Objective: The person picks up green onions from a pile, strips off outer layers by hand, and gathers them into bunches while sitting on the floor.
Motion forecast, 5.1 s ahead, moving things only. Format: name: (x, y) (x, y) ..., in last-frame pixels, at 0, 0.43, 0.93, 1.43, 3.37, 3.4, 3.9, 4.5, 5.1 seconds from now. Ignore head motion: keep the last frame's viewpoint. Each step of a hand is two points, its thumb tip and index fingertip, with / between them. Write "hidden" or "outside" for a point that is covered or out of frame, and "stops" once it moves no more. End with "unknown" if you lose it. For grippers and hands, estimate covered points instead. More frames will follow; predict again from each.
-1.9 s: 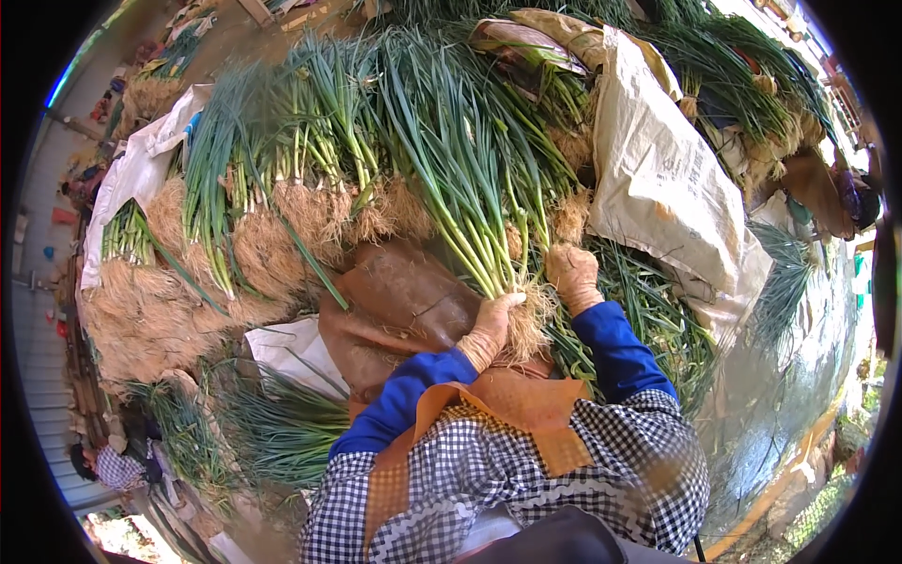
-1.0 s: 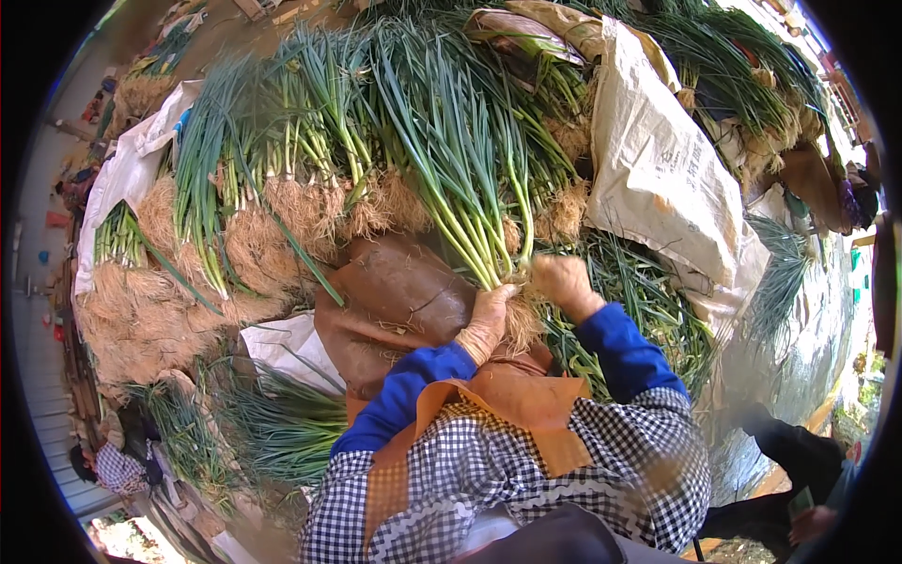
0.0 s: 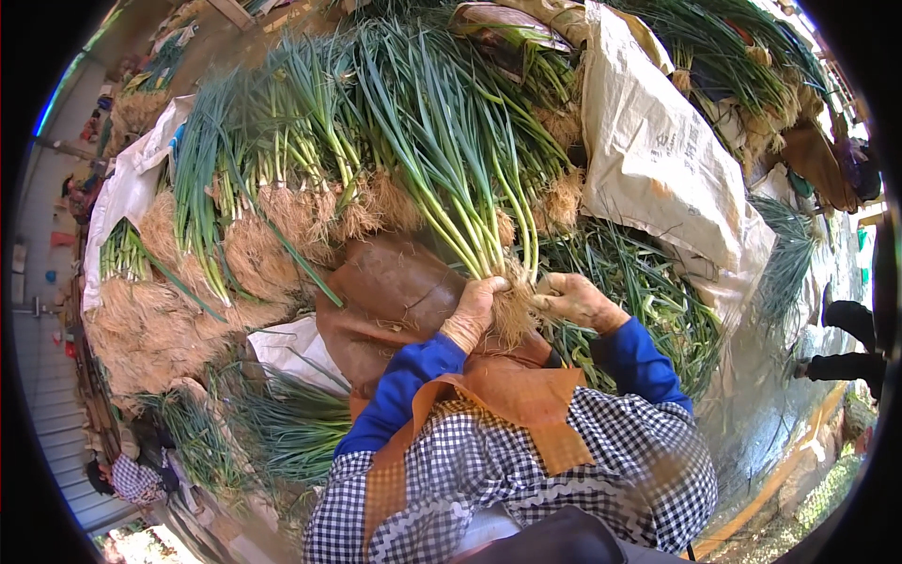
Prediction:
large bunch of green onions: (462, 197) (463, 210) (453, 205) (454, 206) (439, 198) (446, 195) stops
left hand: (503, 282)/(510, 272) (516, 310)/(524, 299) (514, 292)/(516, 284) (506, 287)/(515, 276) (519, 288)/(526, 280) (517, 286)/(523, 277) (504, 276)/(510, 267) (489, 288)/(498, 275) (503, 283)/(508, 269)
right hand: (536, 301)/(541, 304) (526, 296)/(529, 291) (586, 296)/(587, 287) (549, 301)/(546, 308) (528, 226)/(525, 228) (519, 222)/(523, 222) (579, 307)/(584, 314) (500, 222)/(492, 233) (520, 251)/(518, 261)

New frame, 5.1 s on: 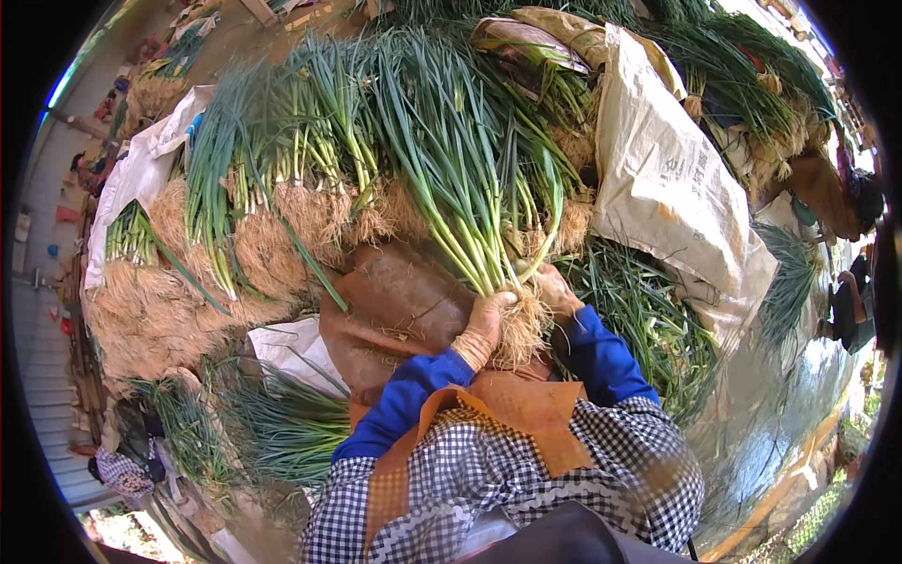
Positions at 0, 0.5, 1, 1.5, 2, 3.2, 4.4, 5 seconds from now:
large bunch of green onions: (462, 209) (461, 203) (467, 204) (425, 201) (456, 212) (461, 220) (445, 218) (430, 197)
left hand: (511, 297)/(516, 284) (501, 294)/(511, 281) (501, 302)/(513, 296) (470, 308)/(480, 287) (508, 302)/(519, 297) (511, 313)/(525, 309) (486, 307)/(499, 293) (474, 296)/(484, 261)
right hand: (529, 267)/(526, 277) (549, 270)/(540, 276) (541, 234)/(530, 236) (570, 177)/(574, 182) (540, 263)/(522, 265) (550, 273)/(553, 271) (574, 313)/(568, 323) (554, 195)/(558, 190)

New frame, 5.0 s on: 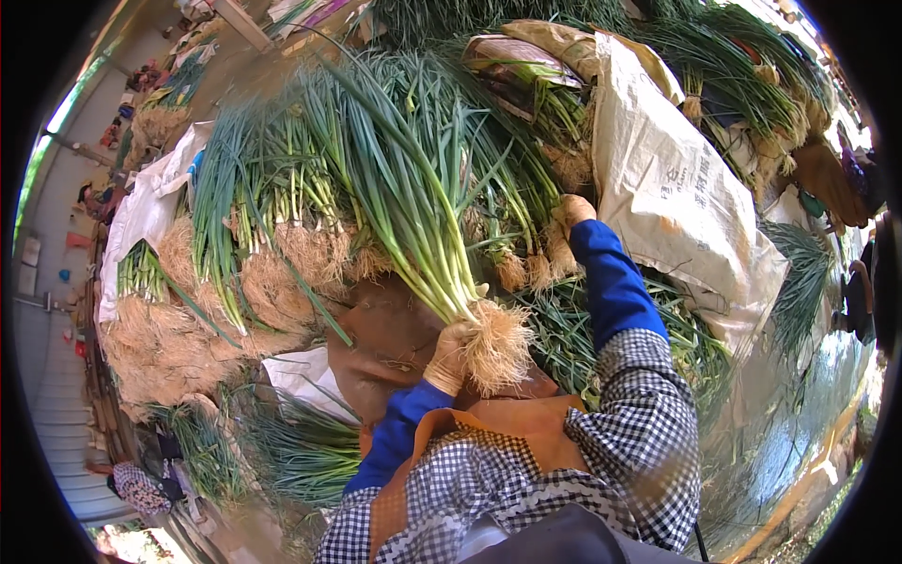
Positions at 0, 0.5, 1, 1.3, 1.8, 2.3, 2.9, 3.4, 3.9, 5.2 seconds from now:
large bunch of green onions: (423, 233) (448, 243) (453, 241) (449, 246) (434, 245) (435, 243) (447, 247) (446, 249) (453, 250) (453, 237)
left hand: (472, 329)/(481, 292) (512, 337)/(519, 334) (505, 332)/(513, 324) (500, 334)/(516, 322) (483, 328)/(500, 317) (485, 338)/(499, 327) (493, 338)/(506, 326) (488, 331)/(509, 322) (492, 343)/(507, 330) (504, 333)/(511, 329)
right hand: (552, 214)/(556, 208) (525, 291)/(527, 289) (550, 309)/(551, 319) (578, 283)/(575, 280) (559, 358)/(565, 354) (516, 285)/(519, 286) (522, 296)/(517, 287) (589, 280)/(581, 282) (509, 305)/(509, 295) (499, 218)/(497, 217)

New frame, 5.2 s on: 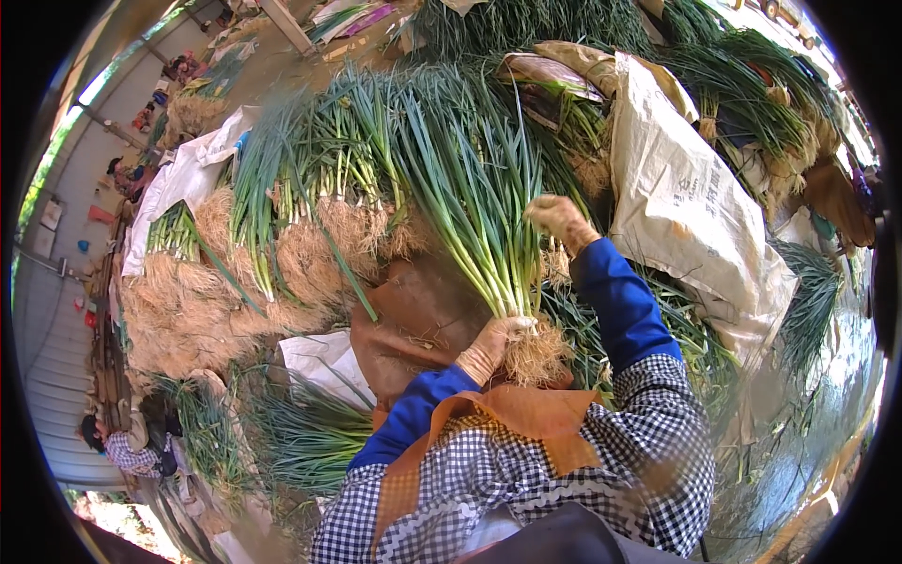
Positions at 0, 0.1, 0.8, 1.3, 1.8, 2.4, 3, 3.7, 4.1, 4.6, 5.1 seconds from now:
large bunch of green onions: (486, 226) (484, 228) (488, 223) (482, 230) (396, 175) (237, 284) (193, 441) (320, 407) stops
small bunch of green onions: hidden hidden hidden hidden hidden hidden hidden hidden hidden (532, 196) (534, 231)
left hand: (527, 317)/(534, 316) (527, 319)/(534, 317) (510, 312)/(525, 309) (513, 321)/(523, 320) (363, 278)/(394, 256) (250, 385)/(262, 358) (230, 452)/(231, 437) (417, 419)/(418, 418) (400, 462)/(401, 464) (375, 325)/(372, 315) (555, 298)/(559, 307)
right hand: (531, 210)/(529, 209) (537, 183)/(532, 183) (644, 211)/(640, 216) (522, 193)/(521, 191) (548, 195)/(552, 157) (500, 282)/(495, 281) (525, 266)/(520, 266) (488, 287)/(475, 270) (601, 369)/(607, 358) (556, 226)/(568, 228) (541, 254)/(538, 260)

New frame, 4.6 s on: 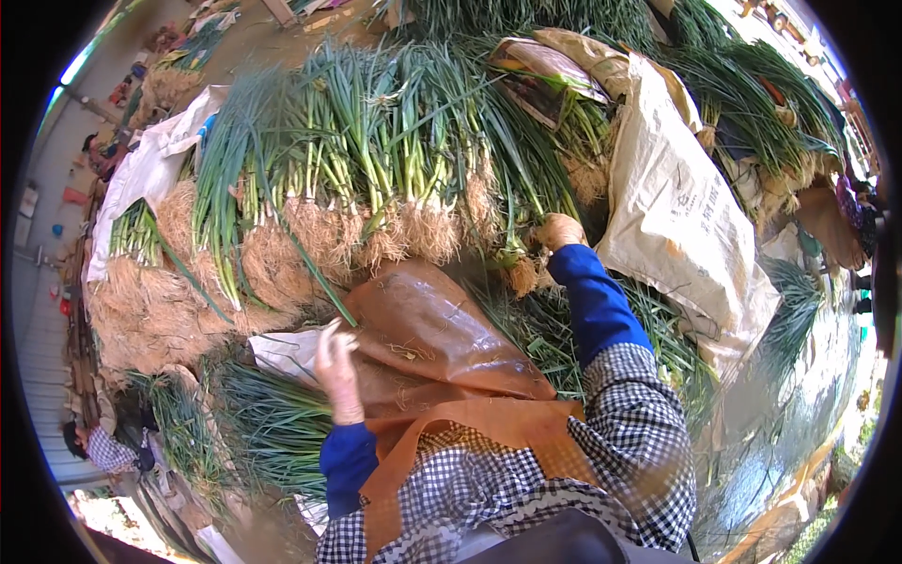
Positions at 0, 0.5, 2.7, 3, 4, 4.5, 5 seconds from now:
small bunch of green onions: (513, 197) (514, 234) (495, 227) (519, 230) (526, 224) (513, 228) (516, 229)
left hand: (346, 341)/(343, 329) (535, 312)/(539, 322) (486, 290)/(493, 298) (529, 304)/(535, 302) (519, 301)/(523, 293) (527, 303)/(525, 294) (517, 294)/(521, 287)
right hand: (537, 231)/(549, 232) (522, 266)/(518, 272) (546, 232)/(550, 232) (540, 269)/(536, 277) (525, 260)/(533, 252) (541, 264)/(543, 272) (582, 372)/(584, 365)

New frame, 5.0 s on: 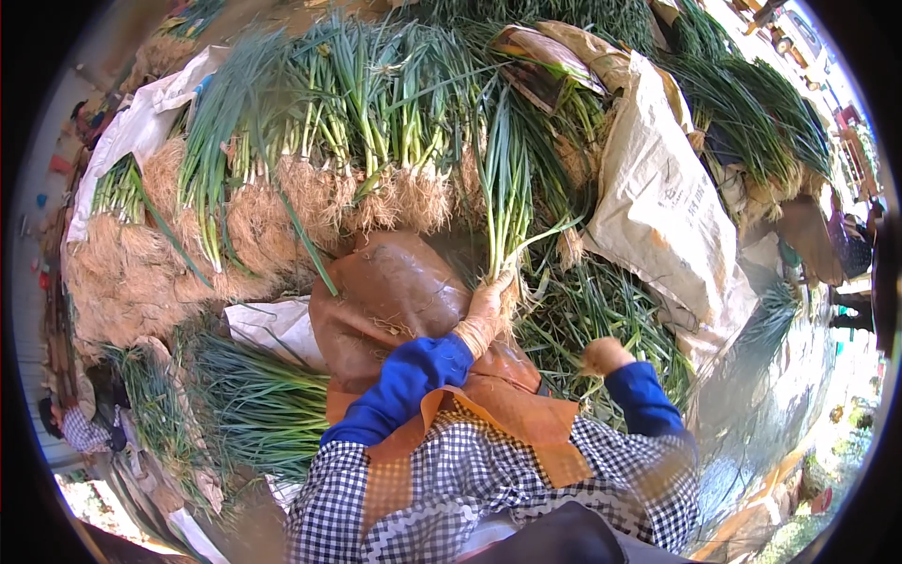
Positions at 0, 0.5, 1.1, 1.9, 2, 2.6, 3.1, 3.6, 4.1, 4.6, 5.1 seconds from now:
small bunch of green onions: (506, 209) (495, 209) (497, 205) (512, 214) (506, 216) (508, 209) (503, 211) (509, 212) (507, 206) (511, 201) (392, 137)
left hand: (505, 270)/(510, 264) (489, 269)/(499, 267) (507, 273)/(511, 267) (516, 272)/(521, 272) (507, 273)/(514, 272) (505, 272)/(519, 273) (497, 267)/(510, 269) (503, 270)/(515, 275) (506, 279)/(515, 274) (503, 260)/(512, 261) (407, 202)/(433, 192)
right hand: (565, 354)/(566, 348) (543, 357)/(541, 355) (504, 218)/(525, 198) (549, 234)/(532, 237) (524, 246)/(507, 247) (536, 236)/(532, 239) (557, 242)/(549, 241) (592, 345)/(593, 347) (499, 246)/(503, 249) (560, 218)/(548, 227) (557, 231)/(553, 228)

